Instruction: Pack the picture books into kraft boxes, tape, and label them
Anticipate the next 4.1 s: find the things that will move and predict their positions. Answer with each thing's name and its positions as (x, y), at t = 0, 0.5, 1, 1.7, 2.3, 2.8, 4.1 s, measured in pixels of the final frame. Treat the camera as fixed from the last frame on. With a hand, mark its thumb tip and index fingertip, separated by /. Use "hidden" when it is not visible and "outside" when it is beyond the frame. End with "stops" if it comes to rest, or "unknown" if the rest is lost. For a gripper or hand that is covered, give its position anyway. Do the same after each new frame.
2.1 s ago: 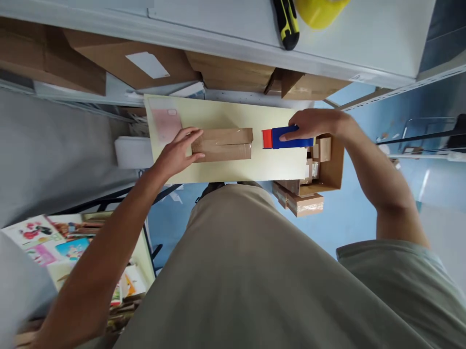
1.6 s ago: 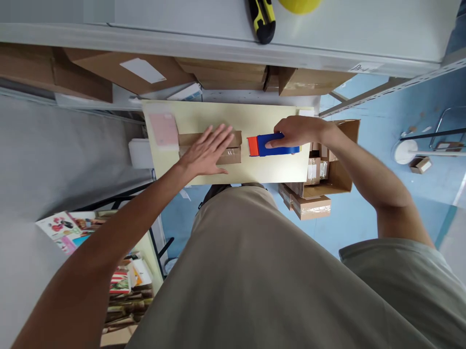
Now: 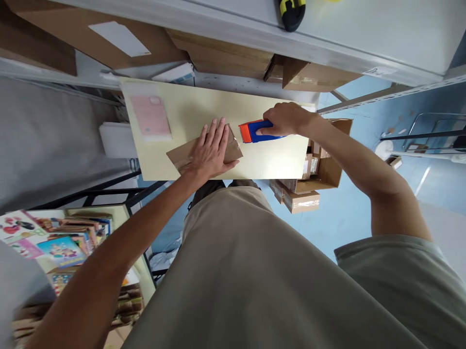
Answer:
small kraft cardboard box: (204, 152) (204, 151) (203, 153) (190, 176) (199, 156) (206, 148) (214, 140)
orange and blue tape dispenser: (260, 131) (250, 134) (235, 88) outside outside stops
left hand: (241, 161)/(231, 123) (238, 159)/(231, 123) (238, 159)/(227, 131) (217, 80)/outside (191, 166)/(186, 165) (175, 154)/(182, 147) (189, 138)/(185, 140)
right hand: (253, 135)/(265, 127) (246, 139)/(253, 137) unknown

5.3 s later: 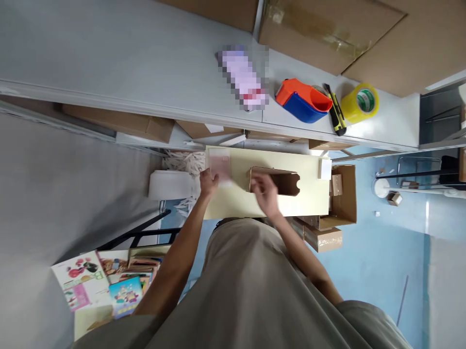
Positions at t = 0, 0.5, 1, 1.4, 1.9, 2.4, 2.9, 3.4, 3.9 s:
pink book in clear wrap: (219, 166) (222, 166) (234, 174) (289, 175) (288, 181) (276, 184) (271, 184) stops
left hand: (219, 174)/(215, 170) (218, 182)/(215, 172) (219, 177)/(218, 170) (276, 175)/(268, 171) (281, 175)/(283, 174) (270, 180)/(273, 180) (245, 181)/(245, 176) (253, 185)/(248, 177) (249, 180)/(247, 177)

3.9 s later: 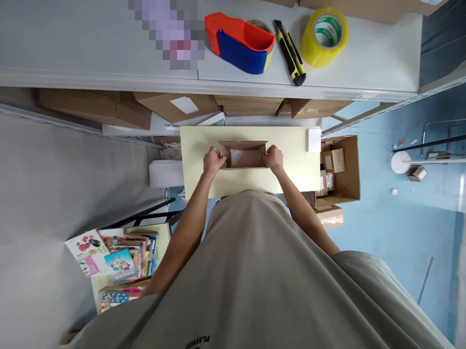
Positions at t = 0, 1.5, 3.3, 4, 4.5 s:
orange and blue tape dispenser: (240, 44) (240, 44) (238, 44) (232, 152) (222, 174)
left hand: (223, 158)/(220, 155) (225, 156)/(226, 153) (228, 95)/(234, 85) (228, 173)/(228, 171) (188, 166)/(195, 165)
right hand: (264, 155)/(265, 153) (261, 158)/(258, 156) (241, 70)/(246, 56) (226, 167)/(235, 159) (220, 187)/(231, 178)

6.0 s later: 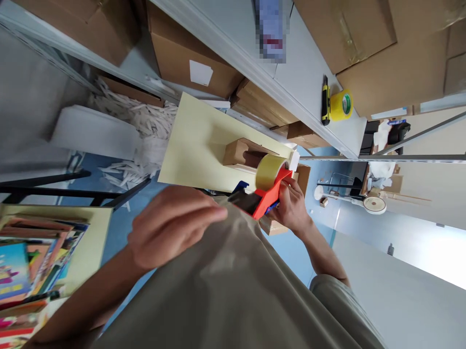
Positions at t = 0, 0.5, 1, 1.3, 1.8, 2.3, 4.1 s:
orange and blue tape dispenser: (267, 189) (270, 169) (256, 155) (257, 157) (258, 155) (258, 157) (243, 155)
left hand: (203, 206)/(217, 200) (224, 146)/(219, 152) (229, 150)/(225, 155) (231, 149)/(228, 155) (249, 169)/(237, 147) (259, 168)/(242, 146) unknown
right hand: (263, 199)/(264, 185) (268, 173)/(279, 173) (251, 155)/(267, 160) (251, 157)/(267, 160) (253, 154)/(269, 159) (253, 158)/(265, 160) (235, 154)/(253, 160)

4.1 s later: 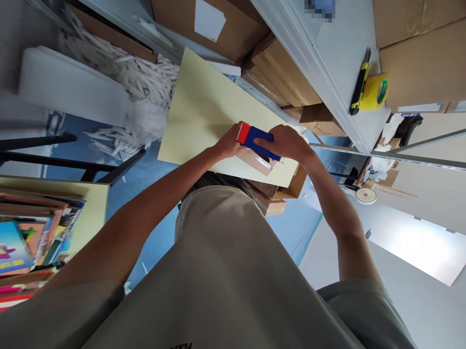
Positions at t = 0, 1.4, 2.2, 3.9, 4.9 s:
small kraft cardboard box: hidden (257, 151) (250, 149) (259, 148) (248, 131)
orange and blue tape dispenser: (258, 142) hidden (298, 171) (289, 157) (276, 170)

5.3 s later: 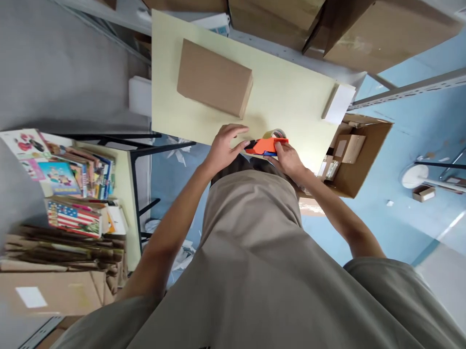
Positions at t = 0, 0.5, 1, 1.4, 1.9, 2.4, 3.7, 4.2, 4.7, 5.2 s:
small kraft cardboard box: (215, 80) (215, 80) (215, 80) (215, 80) (215, 80) (208, 59) (235, 71) (208, 91) (172, 70) (172, 70)
orange and blue tape dispenser: (267, 145) (263, 150) (287, 136) (284, 129) (282, 127) (275, 133) (288, 99) (236, 116) (203, 123) (229, 123)
left hand: (249, 141)/(248, 132) (246, 147)/(245, 149) (223, 129)/(221, 131) (224, 115)/(222, 117) (222, 106)/(217, 102) (236, 87)/(220, 74) (237, 97)/(221, 82) (196, 95)/(191, 81) (203, 88)/(183, 49) (205, 102)/(200, 63)
right hand: (261, 157)/(266, 144) (263, 161)/(267, 147) (285, 146)/(294, 131) (279, 139)/(291, 125) (277, 135)/(289, 124) (271, 143)/(277, 132) (286, 107)/(289, 102) (242, 122)/(236, 116) (208, 131)/(204, 127) (233, 129)/(230, 124)

